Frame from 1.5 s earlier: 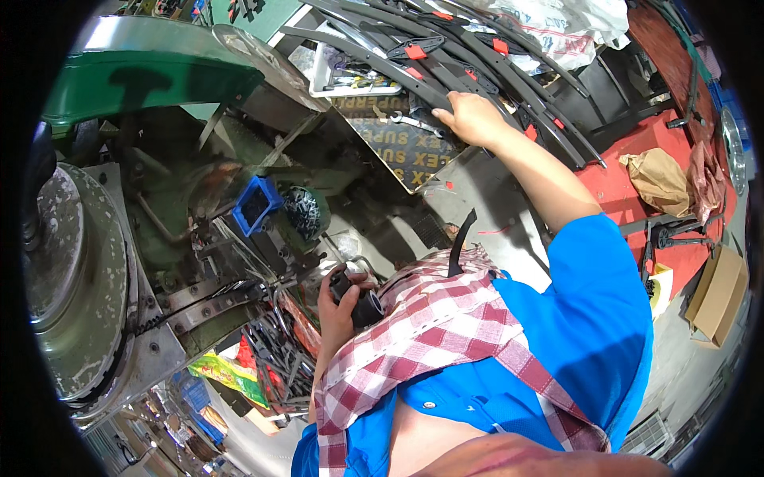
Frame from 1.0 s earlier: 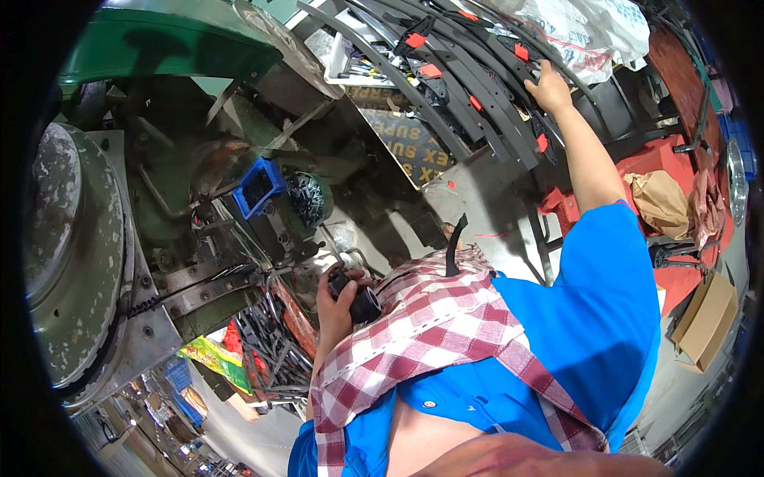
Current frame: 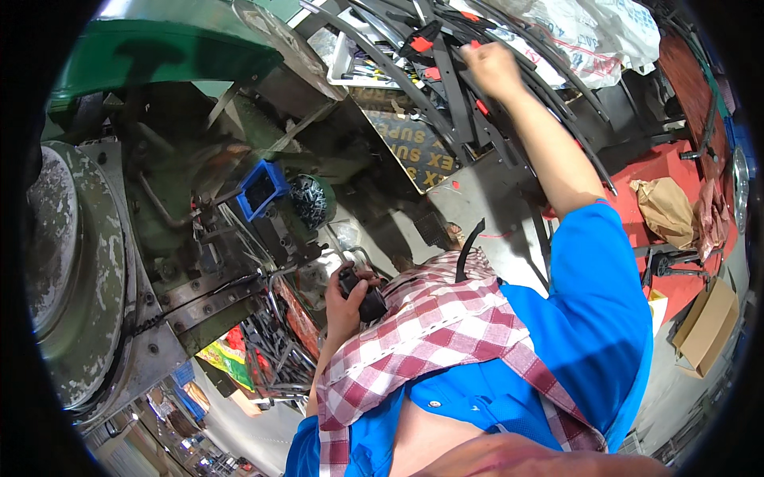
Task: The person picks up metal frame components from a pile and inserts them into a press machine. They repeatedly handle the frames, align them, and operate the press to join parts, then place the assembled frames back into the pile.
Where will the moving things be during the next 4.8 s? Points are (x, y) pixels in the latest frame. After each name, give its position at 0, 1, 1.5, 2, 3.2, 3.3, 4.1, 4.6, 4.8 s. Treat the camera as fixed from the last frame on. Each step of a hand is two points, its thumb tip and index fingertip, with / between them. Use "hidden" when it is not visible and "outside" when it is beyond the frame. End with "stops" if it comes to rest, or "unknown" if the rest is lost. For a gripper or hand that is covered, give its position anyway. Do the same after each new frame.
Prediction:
black plastic hinge joint with white ring: (370, 304) (370, 295) (370, 296) (321, 315) (270, 373) (269, 373) (260, 367) (263, 355) (260, 352)
curved dark metal tube: (507, 74) outside (338, 115) hidden (272, 334) (271, 335) (274, 340) (285, 327) (295, 323)
left hand: (363, 283)/(353, 265) (361, 278)/(347, 260) (356, 289)/(359, 274) (298, 319)/(315, 296) (283, 381)/(259, 362) (282, 381)/(258, 363) (245, 373)/(257, 346) (248, 361)/(263, 346) (247, 364)/(263, 345)
right hand: (463, 54)/(473, 63) outside (397, 109)/(358, 112) outside (300, 338)/(281, 328) (299, 340)/(279, 330) (295, 339)/(282, 327) (301, 327)/(304, 316) (310, 324)/(319, 319)

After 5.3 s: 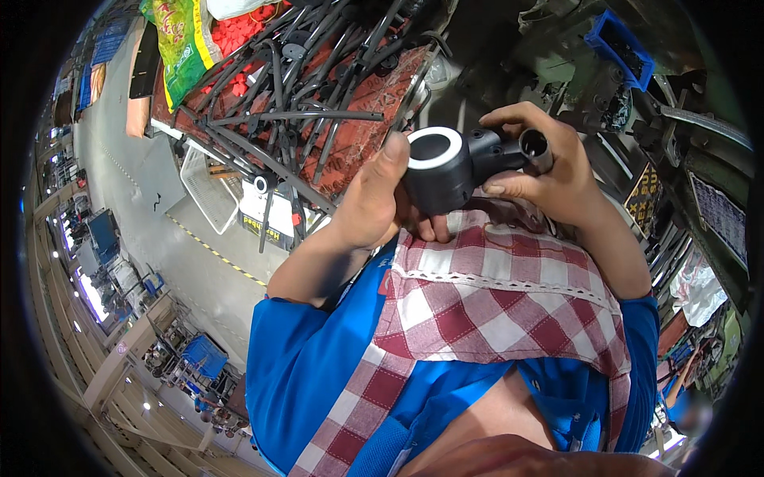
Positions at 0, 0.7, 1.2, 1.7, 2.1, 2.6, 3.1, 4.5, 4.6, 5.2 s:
black plastic hinge joint with white ring: (439, 167) (446, 160) (411, 171) (388, 212) (359, 220) (422, 186) (550, 158) (578, 107) (578, 102) (573, 93)
curved dark metal tube: (537, 149) (535, 169) (547, 154) (583, 203) (590, 205) (604, 220) (562, 226) (654, 247) (657, 247) (640, 268)
left hand: (385, 131)/(447, 161) (465, 176)/(450, 129) (442, 202)/(420, 119) (416, 225)/(408, 166) (389, 237)/(383, 177) (435, 211)/(453, 147) (591, 134)/(594, 109) (609, 124)/(618, 115) (610, 119)/(619, 115) (603, 119)/(614, 116)
right hand: (490, 192)/(492, 124) (490, 201)/(509, 164) (544, 176)/(535, 150) (513, 201)/(506, 168) (480, 214)/(476, 178) (499, 196)/(501, 164) (565, 202)/(573, 185) (617, 157)/(629, 145) (618, 154)/(629, 142) (605, 146)/(607, 134)

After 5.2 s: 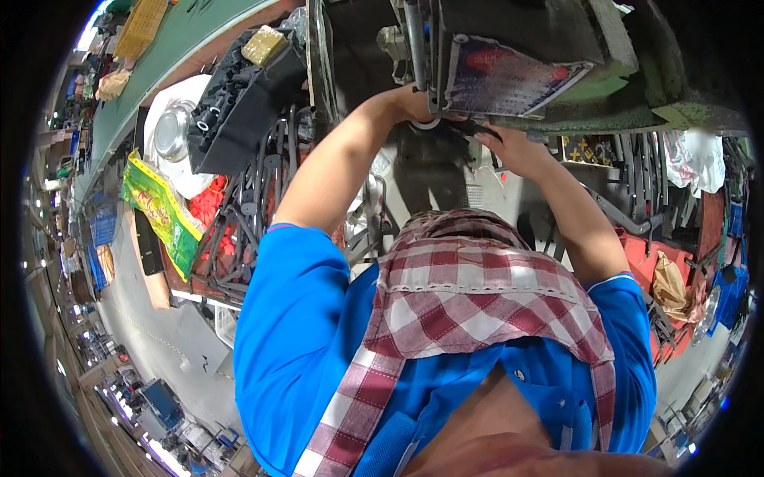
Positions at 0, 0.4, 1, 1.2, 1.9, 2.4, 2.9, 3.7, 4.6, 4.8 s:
black plastic hinge joint with white ring: (427, 122) (445, 123) (440, 118) (437, 114) (421, 177) (520, 200) (481, 179) (572, 181) (567, 171) (560, 169)
curved dark metal tube: (597, 203) (585, 206) (576, 224) (572, 222) (474, 201) (463, 195) (446, 211) (479, 203) (433, 230) (431, 227)
left hand: (463, 119)/(472, 107) (470, 111)/(477, 102) (444, 42)/(445, 45) (441, 38)/(441, 39) (462, 63)/(463, 54) (477, 130)/(470, 117) (365, 184)/(359, 177) (306, 221)/(291, 209) (249, 127)/(253, 126) (269, 110)/(270, 116)
right hand: (476, 138)/(486, 124) (490, 143)/(498, 133) (483, 152)/(495, 136) (482, 149)/(492, 133) (462, 208)/(467, 194) (496, 203)/(499, 172) (468, 199)/(474, 145) (567, 176)/(579, 151) (570, 164)/(561, 162) (565, 160)/(558, 158)

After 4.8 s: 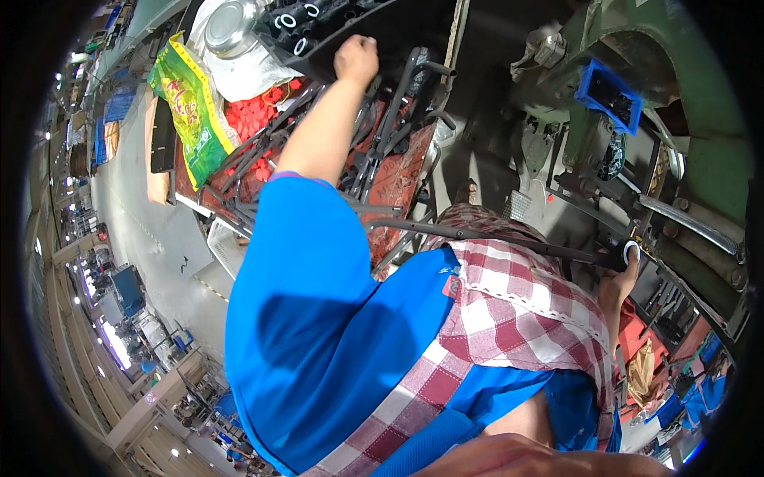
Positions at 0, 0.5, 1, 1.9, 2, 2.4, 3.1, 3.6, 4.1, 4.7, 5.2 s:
black plastic hinge joint with white ring: (627, 254) (626, 241) (576, 201) (575, 235) (586, 233) (624, 257) (600, 238) (612, 254) (623, 319) (630, 352) (632, 347)
curved dark metal tube: (495, 240) (495, 248) (492, 256) (522, 257) (520, 256) (523, 253) (536, 266) (534, 273) (561, 299) (580, 309) (598, 326)
hooked metal tube with round bracket: (382, 131) (384, 67) (393, 134) (450, 204) (450, 199) (473, 215) (434, 231) (450, 226) (542, 226) (592, 256) (587, 257)
left hand: (379, 43)/(374, 49) (393, 72)/(381, 68) (215, 93)/(240, 82) (498, 212)/(483, 198) (491, 208)/(471, 197) (503, 230)/(481, 217) (461, 242)/(437, 235) (477, 240)/(457, 227) (552, 244)/(544, 221) (591, 273)/(587, 250) (587, 277)/(586, 254)
right hand: (635, 251)/(629, 243) (627, 237)/(628, 228) (575, 199)/(573, 174) (582, 232)/(571, 205) (596, 231)/(587, 208) (639, 255)/(626, 232) (618, 231)/(593, 208) (631, 248)/(609, 225) (640, 319)/(625, 288) (643, 357)/(642, 326) (646, 351)/(638, 320)

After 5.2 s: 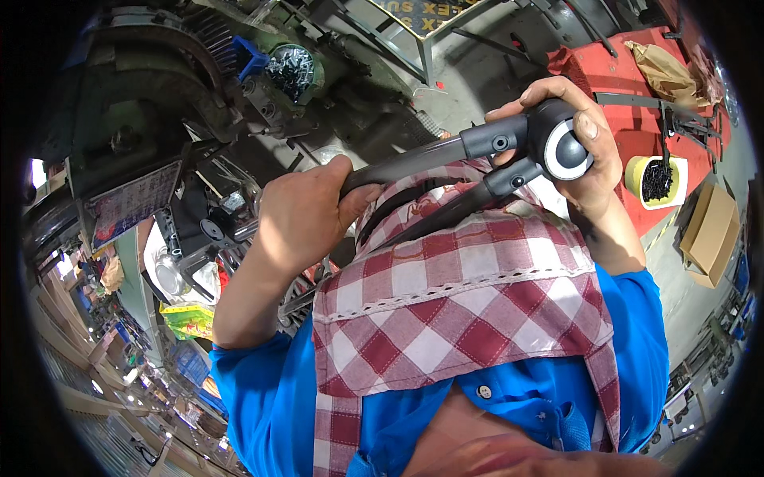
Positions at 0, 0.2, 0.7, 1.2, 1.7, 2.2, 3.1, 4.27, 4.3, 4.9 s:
black plastic hinge joint with white ring: (561, 143) (541, 128) (358, 106) (362, 70) (379, 66) (400, 56) (377, 64) (400, 65) (401, 65) hidden
curved dark metal tube: (430, 223) (418, 225) (334, 247) (310, 212) (311, 202) (319, 188) (326, 222) (344, 142) (346, 141) (318, 174)
hooked metal tube with round bracket: (346, 182) (342, 185) (281, 220) (257, 186) (262, 169) (262, 164) (279, 165) (299, 161) (301, 161) (288, 172)
left hand: (374, 192)/(336, 187) (371, 190)/(333, 188) (297, 209)/(284, 217) (274, 176)/(261, 181) (285, 160)/(267, 163) (290, 150)/(270, 155) (296, 156)/(293, 169) (342, 173)/(331, 117) (341, 171)/(328, 116) (307, 206)/(287, 145)
right hand: (585, 114)/(521, 99) (556, 93)/(501, 91) (341, 85)/(332, 105) (347, 41)/(328, 52) (369, 29)/(348, 46) (397, 22)/(373, 34) (365, 22)/(351, 44) (380, 27)/(373, 31) (380, 28)/(373, 32) (375, 34)/(368, 38)

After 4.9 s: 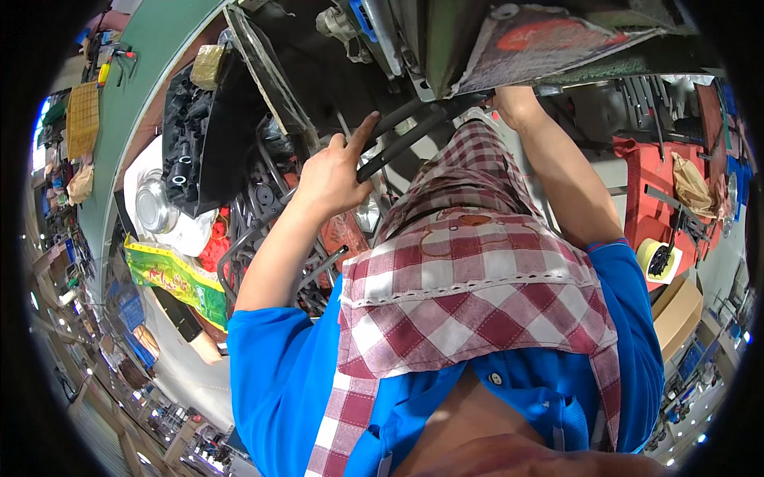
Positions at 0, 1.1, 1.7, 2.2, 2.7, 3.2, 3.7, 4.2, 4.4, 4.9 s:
black plastic hinge joint with white ring: hidden (560, 122) (535, 109) (491, 136) (430, 155) (486, 144) (555, 154) (615, 168) (625, 149) (592, 141)
curved dark metal tube: (388, 155) (464, 217) (420, 219) (401, 238) (346, 231) (372, 205) (430, 199) (485, 199) (504, 193) (493, 207)
hooked metal tube with round bracket: (358, 141) (390, 165) (376, 219) (369, 234) (320, 221) (345, 189) (398, 178) (465, 167) (483, 163) (467, 189)
left hand: (364, 181)/(374, 115) (419, 198)/(412, 141) (373, 251)/(361, 221) (366, 266)/(353, 237) (317, 248)/(307, 220) (334, 221)/(330, 189) (362, 211)/(373, 176) (444, 193)/(441, 144) (466, 201)/(455, 138) (435, 233)/(436, 198)
right hand: (488, 59)/(478, 59) (571, 96)/(544, 99) (522, 22)/(495, 47) outside outside (474, 79)/(467, 69) (426, 101)/(435, 67) (525, 197)/(522, 173) (543, 179)/(539, 159) (573, 42)/(569, 41)

